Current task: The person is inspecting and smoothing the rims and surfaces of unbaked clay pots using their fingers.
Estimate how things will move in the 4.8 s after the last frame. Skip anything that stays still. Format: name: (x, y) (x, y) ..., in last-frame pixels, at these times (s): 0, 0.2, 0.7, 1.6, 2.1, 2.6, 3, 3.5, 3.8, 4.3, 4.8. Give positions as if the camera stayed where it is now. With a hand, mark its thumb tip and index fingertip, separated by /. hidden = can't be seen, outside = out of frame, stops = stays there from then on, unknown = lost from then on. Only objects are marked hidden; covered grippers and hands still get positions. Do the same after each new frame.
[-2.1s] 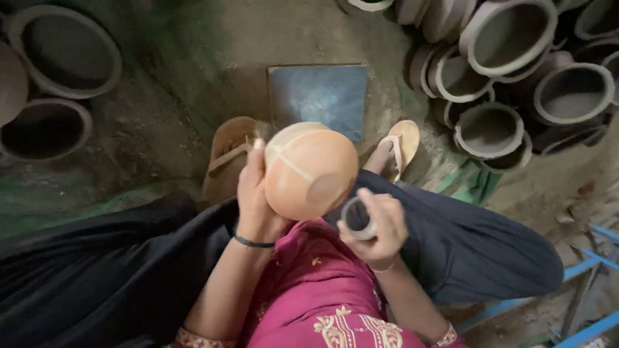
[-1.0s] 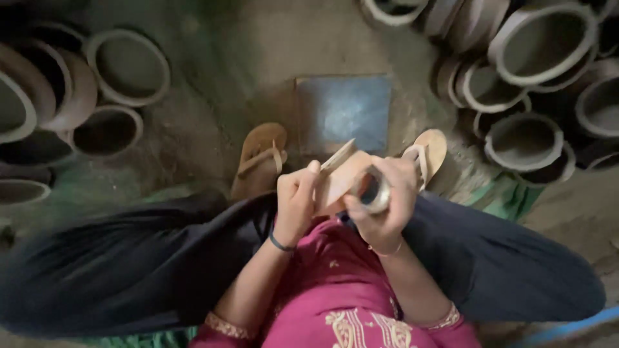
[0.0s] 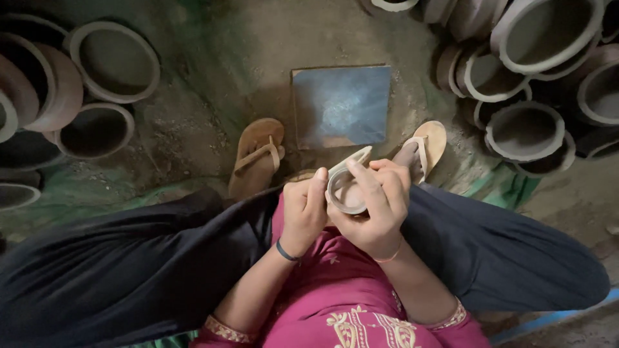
small smooth tan clay pot: (350, 182) (350, 182) (338, 174) (341, 176) (346, 179) (344, 181) (343, 180) (340, 166) (341, 170) (336, 182) (337, 179)
metal ring scraping tool: (349, 192) (347, 193) (381, 221) (352, 185) (352, 196) (357, 207) (348, 180) (402, 147) (369, 209) (355, 154) (374, 157)
left hand: (321, 172)/(324, 198) (319, 173)/(325, 199) (300, 159)/(309, 192) (322, 167)/(322, 190) (309, 154)/(322, 181) (305, 151)/(329, 157) (307, 156)/(327, 169) (294, 155)/(317, 147) (297, 157)/(322, 149) (329, 183)/(337, 194) (329, 181)/(343, 170)
right hand: (332, 191)/(353, 162) (332, 192)/(351, 162) (368, 221)/(380, 196) (339, 188)/(356, 158) (336, 197)/(357, 169) (341, 207)/(361, 182) (328, 177)/(347, 154) (397, 152)/(395, 128) (350, 212)/(376, 177) (353, 153)/(357, 124) (361, 156)/(365, 134)

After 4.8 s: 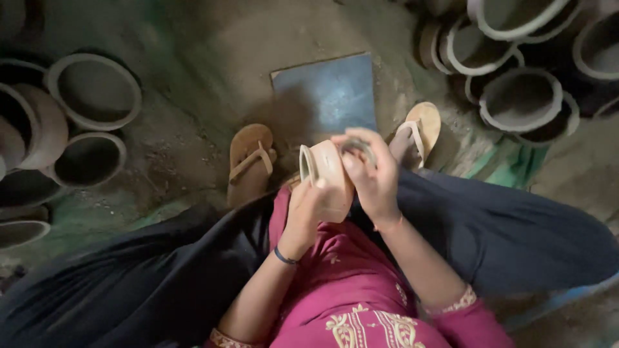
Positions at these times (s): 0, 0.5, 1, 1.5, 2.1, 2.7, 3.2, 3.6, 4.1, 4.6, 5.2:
small smooth tan clay pot: (326, 181) (323, 180) (319, 178) (322, 179) (346, 197) (343, 191) stops
metal ring scraping tool: (359, 155) (348, 192) (349, 209) (350, 200) (372, 158) (379, 186) (352, 212) (350, 213) (351, 208) (356, 205) (355, 202)
left hand: (319, 184)/(334, 170) (308, 186)/(334, 177) (296, 184)/(325, 169) (322, 212)/(341, 182) (350, 218)/(348, 216) (322, 193)/(347, 189) (307, 201)/(350, 173) (329, 190)/(352, 185) (324, 198)/(350, 191) (338, 203)/(357, 193) (329, 197)/(351, 195)
right hand: (345, 156)/(347, 132) (328, 189)/(351, 162) (326, 202)/(350, 179) (321, 204)/(345, 168) (370, 157)/(355, 148) (368, 195)/(364, 159) (325, 232)/(346, 188) (323, 238)/(341, 181) (331, 231)/(340, 185) (331, 215)/(351, 179) (335, 218)/(345, 173)

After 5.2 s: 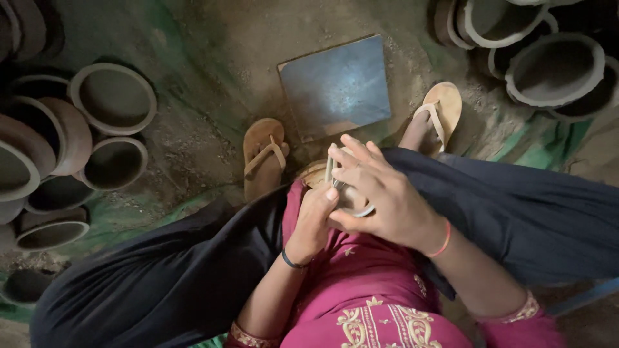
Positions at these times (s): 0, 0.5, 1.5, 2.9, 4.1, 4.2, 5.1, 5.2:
small smooth tan clay pot: (348, 181) (354, 192) (338, 185) (346, 183) (338, 188) (337, 189) (348, 196) (357, 197)
metal ring scraping tool: (354, 197) (385, 152) (370, 212) (385, 190) (372, 226) (369, 224) (367, 164) (367, 147)
left hand: (330, 191)/(357, 186) (364, 218)/(352, 226) (342, 203)/(359, 195) (346, 209)/(365, 197) (327, 223)/(358, 201) (325, 227)/(360, 190) (371, 222)/(369, 211) (379, 231)/(372, 227)
right hand: (334, 214)/(340, 168) (373, 169)/(363, 151) (345, 224)/(357, 187) (389, 190)/(374, 146) (349, 227)/(368, 196) (345, 230)/(366, 197) (353, 165)/(359, 139) (367, 141)/(353, 134)

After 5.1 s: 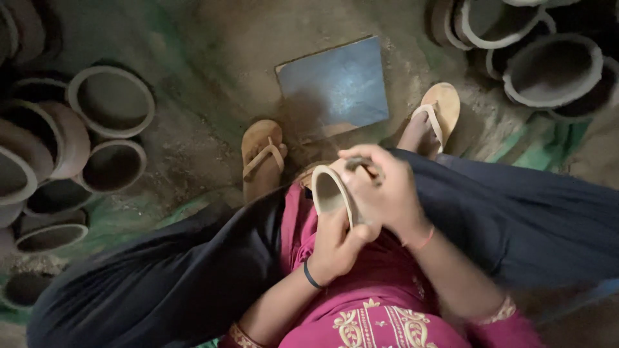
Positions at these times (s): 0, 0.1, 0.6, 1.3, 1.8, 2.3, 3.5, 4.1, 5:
small smooth tan clay pot: (345, 199) (353, 200) (333, 185) (315, 122) (325, 119) (328, 117) (315, 120) (326, 115) (319, 79)
metal ring scraping tool: (364, 167) (363, 151) (357, 212) (355, 102) (342, 95) (328, 89) (336, 101) (349, 93) (367, 83)
left hand: (368, 225)/(365, 214) (376, 234)/(369, 230) (313, 181)/(338, 170) (340, 138)/(335, 141) (339, 149)/(335, 150) (341, 138)/(338, 140) (340, 137)/(339, 106) (339, 130)/(341, 125) (342, 100)/(327, 72)
right hand: (350, 169)/(355, 144) (362, 145)/(349, 139) (333, 216)/(350, 184) (374, 98)/(347, 93) (298, 114)/(292, 105) (324, 107)/(313, 88) (346, 100)/(335, 85) (299, 146)/(293, 143) (368, 75)/(359, 68)

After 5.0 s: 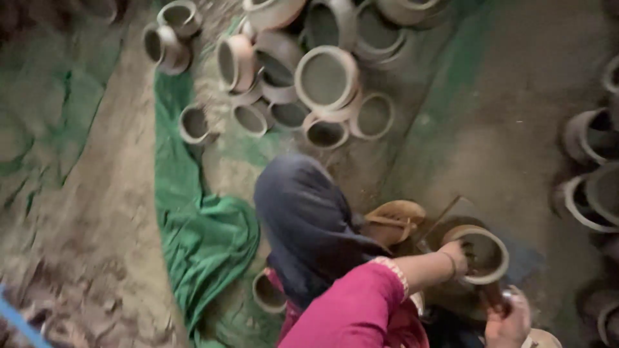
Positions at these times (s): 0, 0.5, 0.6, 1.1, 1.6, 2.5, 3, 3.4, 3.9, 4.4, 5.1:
small smooth tan clay pot: (475, 254) (458, 262) (460, 264) (471, 288) (474, 279) (453, 278) (445, 274) (463, 273) (476, 180) (308, 68) (322, 65)
metal ring scraping tool: (506, 298) (490, 279) (491, 268) (463, 265) (458, 333) (489, 262) (434, 254) (498, 302) (495, 324) stops
left hand: (474, 283)/(485, 258) (480, 294)/(483, 275) (484, 289)/(491, 266) (485, 337)/(494, 325) (459, 312)/(490, 297) (450, 303)/(468, 291) (456, 306)/(468, 298) (461, 308)/(466, 306) (486, 200)/(487, 189) (329, 75)/(327, 64) (329, 79)/(333, 53)
right hand: (516, 296)/(509, 284) (490, 267)/(485, 253) (499, 265)/(491, 251) (463, 285)/(454, 266) (458, 330)/(467, 325) (500, 265)/(487, 254) (429, 266)/(427, 250) (495, 304)/(505, 293) (500, 327)/(500, 312) (509, 330)/(502, 318) (506, 327)/(497, 315)

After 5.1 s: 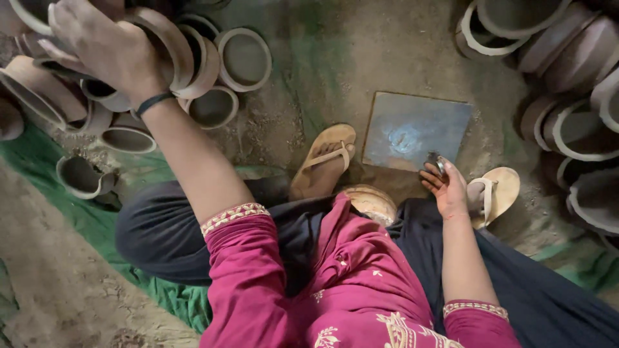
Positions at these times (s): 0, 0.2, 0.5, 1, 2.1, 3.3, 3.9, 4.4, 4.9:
metal ring scraping tool: (439, 167) (438, 166) (441, 174) (604, 147) hidden (487, 253) (499, 236) (502, 190) (499, 261)
pale pinkish-grey clay pot: (608, 97) (608, 97) (608, 97) (608, 97) outside (446, 209) (469, 216) (472, 223) (459, 227)
left hand: (102, 24)/outside (126, 18)/outside (183, 7)/outside (435, 169)/(436, 140) (437, 209)/(435, 194) (404, 180)/(445, 181) (458, 243)/(475, 238) (447, 239)/(468, 230) (442, 241)/(478, 218)
right hand: (449, 164)/(440, 158) (448, 165)/(438, 158) (452, 165)/(436, 167) (579, 153)/(609, 143) outside (470, 249)/(496, 221) (489, 243)/(497, 212) (517, 199)/(492, 175) (504, 283)/(496, 236)

